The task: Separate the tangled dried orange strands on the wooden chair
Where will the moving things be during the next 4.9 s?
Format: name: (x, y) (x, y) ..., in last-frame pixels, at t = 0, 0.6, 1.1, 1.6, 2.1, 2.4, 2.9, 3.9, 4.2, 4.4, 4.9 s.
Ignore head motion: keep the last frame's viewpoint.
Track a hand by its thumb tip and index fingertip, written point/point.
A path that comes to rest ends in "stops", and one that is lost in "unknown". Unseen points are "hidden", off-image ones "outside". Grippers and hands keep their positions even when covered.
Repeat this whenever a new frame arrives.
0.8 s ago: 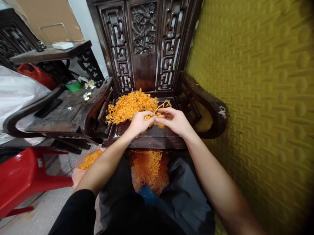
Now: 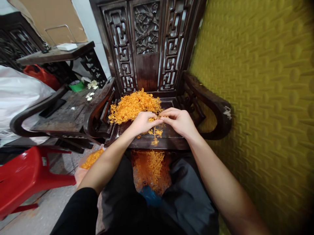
dried orange sprig: (155, 129) (143, 121) (158, 112) (157, 110) (155, 113) (153, 115) (150, 114) (150, 106) (154, 108) (128, 90) (165, 141)
left hand: (163, 121)/(160, 124) (147, 106)/(142, 112) (154, 104)/(152, 109) (158, 115)/(149, 114) (151, 107)/(143, 109) (154, 107)/(146, 110) (150, 106)/(141, 107) (144, 100)/(137, 105) (145, 103)/(141, 105) (124, 94)/(119, 100) (162, 141)/(160, 138)
right hand: (160, 118)/(159, 118) (202, 93)/(203, 94) (157, 108)/(158, 109) (183, 95)/(184, 103) (186, 104)/(178, 109) (158, 116)/(160, 121) unknown

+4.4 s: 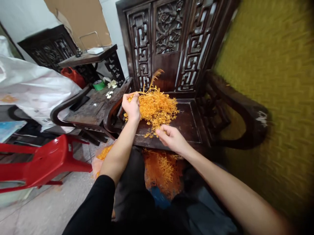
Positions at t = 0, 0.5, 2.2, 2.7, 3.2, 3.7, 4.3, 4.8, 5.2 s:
dried orange sprig: (146, 88) (180, 142) hidden hidden hidden hidden hidden hidden hidden
plastic bag of orange florets: (103, 157) (103, 157) (103, 157) (103, 157) (101, 163) (80, 168) (41, 185) (86, 179) (106, 160)
left hand: (141, 92)/(137, 98) (177, 141)/(175, 138) (112, 149)/(111, 149) (119, 153)/(111, 150) (112, 167)/(103, 163) (96, 179)/(97, 179) (61, 180)/(59, 177) (77, 181)/(78, 179) (85, 168)/(81, 164)
right hand: (157, 126)/(163, 133) (215, 103)/(212, 109) (156, 122)/(159, 101) (150, 133)/(148, 115) (123, 146)/(122, 142) (113, 147)/(114, 144) (107, 141)/(104, 142) (114, 151)/(114, 150) (147, 138)/(141, 132)

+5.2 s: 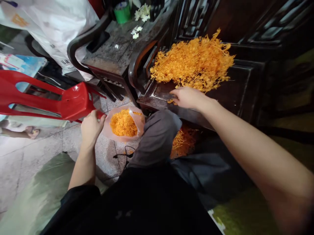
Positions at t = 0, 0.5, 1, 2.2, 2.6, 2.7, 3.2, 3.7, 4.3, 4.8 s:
dried orange sprig with florets: hidden hidden outside (230, 79) (235, 77) (231, 79) (235, 82) (215, 84) (221, 75) (206, 89)
left hand: (107, 116)/(102, 112) (193, 86)/(198, 76) (193, 80)/(193, 77) (241, 76)/(224, 84) (252, 76)/(224, 91) (247, 78)/(220, 92) (249, 85)/(216, 93) (238, 80)/(216, 91) (247, 56)/(223, 75) (231, 34)/(218, 53)
right hand: (173, 102)/(167, 94) (202, 89)/(199, 90) outside outside/(289, 43) outside (311, 46)/outside outside (249, 59)/(237, 70) (286, 45)/(275, 49) outside/(309, 51)

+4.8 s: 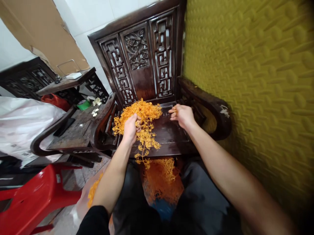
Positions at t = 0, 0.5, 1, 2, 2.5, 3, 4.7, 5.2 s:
dried orange sprig with florets: (146, 137) (148, 134) (147, 128) (152, 135) (153, 137) (160, 128) (148, 134) (151, 135)
left hand: (138, 112)/(139, 118) (144, 119)/(144, 114) (144, 122)/(142, 110) (151, 121)/(150, 119) (150, 121)/(147, 117) (145, 118)/(146, 115) (145, 116)/(140, 120) (150, 118)/(147, 123)
right hand: (177, 101)/(175, 105) (143, 124)/(147, 125) (152, 117)/(154, 122) (151, 116)/(157, 125) (153, 124)/(153, 126) (167, 113)/(171, 111) (164, 107)/(163, 109) (151, 117)/(153, 120)

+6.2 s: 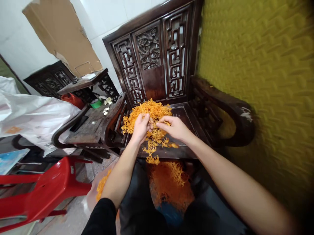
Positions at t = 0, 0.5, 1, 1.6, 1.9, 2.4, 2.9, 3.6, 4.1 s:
dried orange sprig with florets: (156, 139) (166, 142) (156, 131) (155, 129) (153, 131) (158, 132) (157, 133) (160, 134) (159, 136)
left hand: (152, 114)/(149, 117) (164, 125)/(160, 130) (154, 115)/(151, 119) (156, 116)/(146, 120) (152, 115)/(144, 119) (160, 119)/(148, 125) (151, 117)/(142, 121) (158, 118)/(156, 124) (158, 120)/(159, 127)

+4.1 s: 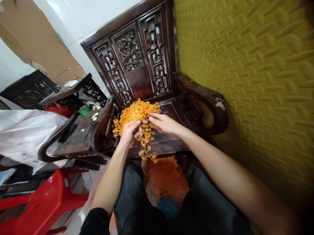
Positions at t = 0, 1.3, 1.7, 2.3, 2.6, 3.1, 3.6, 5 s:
dried orange sprig with florets: (145, 136) (144, 129) (144, 129) (141, 127) (141, 122) (120, 121) (139, 125) (93, 118)
left hand: (141, 121)/(144, 127) (137, 115)/(141, 122) (137, 119)/(138, 127) (137, 120)/(139, 127) (135, 119)/(137, 125) (120, 119)/(124, 125) (136, 121)/(139, 126) (98, 116)/(109, 119)

